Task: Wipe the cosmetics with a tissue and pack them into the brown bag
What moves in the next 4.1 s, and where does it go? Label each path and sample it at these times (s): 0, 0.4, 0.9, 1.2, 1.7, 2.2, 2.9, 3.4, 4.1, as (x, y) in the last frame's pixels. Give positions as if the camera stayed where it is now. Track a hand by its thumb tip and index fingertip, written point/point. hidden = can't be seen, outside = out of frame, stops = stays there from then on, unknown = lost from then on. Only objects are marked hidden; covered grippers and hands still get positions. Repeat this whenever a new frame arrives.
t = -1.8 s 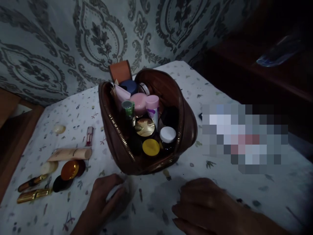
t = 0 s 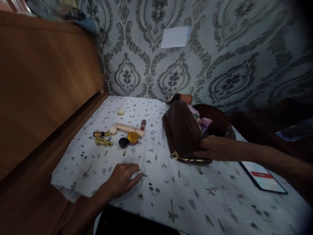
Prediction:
black and gold cosmetic tube: (101, 134) (101, 134) (101, 134) (105, 132) (116, 141) (143, 166) (145, 156) (146, 156) (147, 152)
white tissue: hidden hidden hidden hidden (110, 136) (140, 153) (129, 154) (135, 160) (137, 164)
left hand: (141, 173)/(136, 177) (129, 164)/(127, 166) (107, 133)/(106, 130) (109, 133)/(107, 130) (116, 132)/(118, 134) (139, 150)/(141, 144) (133, 141)/(132, 145) (138, 148)/(137, 153) (141, 154)/(141, 146)
right hand: (190, 144)/(203, 153) (199, 132)/(202, 142) (171, 167)/(174, 174) (146, 172)/(149, 178) (132, 165)/(127, 158) (143, 159)/(140, 166) (142, 160)/(142, 157) (145, 157)/(143, 155) (147, 156)/(146, 150)

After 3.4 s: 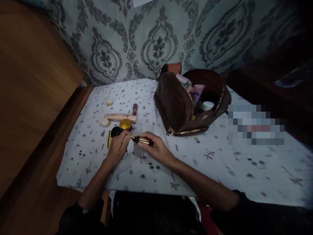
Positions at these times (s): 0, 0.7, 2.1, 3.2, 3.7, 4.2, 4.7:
black and gold cosmetic tube: (140, 140) (142, 136) (145, 138) (146, 143) (142, 148) (143, 137) (148, 144)
left hand: (129, 135)/(131, 140) (135, 140)/(133, 131) (132, 136)/(130, 141) (135, 134)/(136, 137) (125, 128)/(131, 128) (144, 144)/(139, 130) (139, 144)/(139, 141)
right hand: (138, 141)/(137, 140) (140, 140)/(139, 135) (139, 141)/(138, 136) (140, 140)/(139, 143) (137, 144)/(134, 144) (140, 140)/(137, 134) (144, 134)/(144, 135)

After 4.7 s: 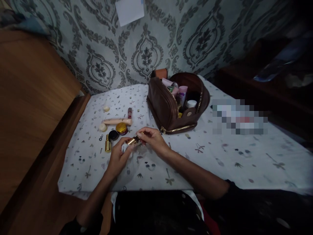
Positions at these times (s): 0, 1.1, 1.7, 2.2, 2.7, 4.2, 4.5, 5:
black and gold cosmetic tube: (135, 140) (232, 115) hidden hidden (225, 101) hidden (189, 101) hidden
white tissue: (124, 148) (185, 124) hidden hidden (188, 124) (177, 147) (168, 143) (125, 127)
left hand: (133, 143)/(133, 141) (186, 120)/(198, 107) (169, 120)/(183, 102) unknown
right hand: (136, 134)/(137, 135) (222, 126)/(228, 108) unknown

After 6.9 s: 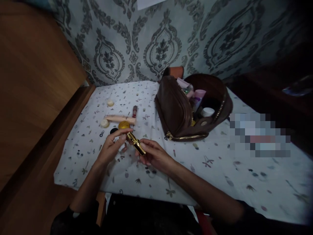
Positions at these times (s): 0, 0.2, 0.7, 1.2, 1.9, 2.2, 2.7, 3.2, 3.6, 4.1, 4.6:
gold lipstick tube: (136, 144) (137, 144) (137, 142) (137, 141) (137, 140) (137, 141) (136, 142) (136, 147) (134, 143) (134, 137) (130, 141)
white tissue: (121, 146) (122, 146) (123, 144) (123, 145) (122, 145) (122, 146) (122, 146) (122, 148) (122, 141) (131, 151) (126, 153)
left hand: (128, 134)/(132, 132) (129, 136)/(130, 134) (129, 133)/(125, 140) (128, 134)/(129, 134) (128, 134)/(129, 131) (129, 135)/(127, 136) (129, 136)/(129, 134) (128, 138)/(128, 138) (123, 131)/(127, 129) (137, 143)/(140, 136) (137, 149)/(136, 142)
right hand: (140, 143)/(136, 147) (140, 143)/(138, 147) (136, 149)/(139, 143) (136, 147)/(139, 143) (137, 145)/(139, 143) (137, 145)/(139, 143) (136, 145)/(138, 144) (138, 144)/(139, 151) (139, 145)/(137, 145) (136, 148)/(132, 143) (136, 152)/(131, 140)

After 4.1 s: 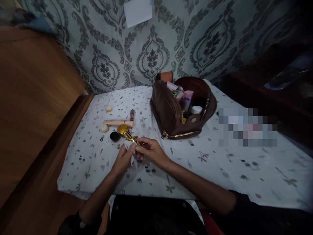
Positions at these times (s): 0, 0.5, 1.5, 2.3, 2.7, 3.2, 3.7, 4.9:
gold lipstick tube: (132, 139) (128, 143) (131, 148) (130, 149) (133, 151) (136, 149) (193, 112) hidden
white tissue: (130, 151) (125, 153) (124, 148) (116, 143) (127, 145) (122, 141) (158, 138) (183, 118)
left hand: (135, 143)/(137, 137) (135, 148)/(134, 143) (126, 140)/(127, 140) (119, 137)/(119, 134) (131, 141)/(128, 133) (125, 138)/(124, 133) (162, 136)/(168, 128) (180, 113)/(186, 109)
right hand: (134, 148)/(130, 144) (135, 152)/(129, 141) (133, 152)/(133, 151) (130, 153)/(134, 152) (133, 150)/(134, 154) (135, 146)/(136, 152) (214, 108)/(207, 112) (197, 115)/(197, 120)

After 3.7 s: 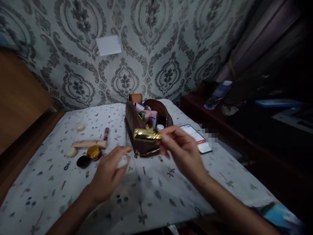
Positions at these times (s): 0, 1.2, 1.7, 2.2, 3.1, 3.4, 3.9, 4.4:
gold lipstick tube: (148, 136) hidden hidden hidden (158, 128) (158, 119) (153, 116) (158, 131)
white tissue: (122, 162) (146, 138) (142, 135) (138, 132) (146, 127) (148, 120) (144, 114) hidden
left hand: (127, 159)/(133, 149) (143, 133)/(149, 129) (152, 132)/(143, 131) (149, 136)/(151, 133) (148, 130)/(145, 132) (155, 126)/(147, 124) (149, 120)/(145, 119) (150, 127)/(151, 128)
right hand: (160, 134)/(159, 135) (158, 134)/(158, 139) (160, 135)/(163, 139) (160, 133)/(163, 139) (161, 121)/(167, 127) (163, 112)/(162, 117) (160, 136)/(159, 139) (171, 144)/(160, 145)

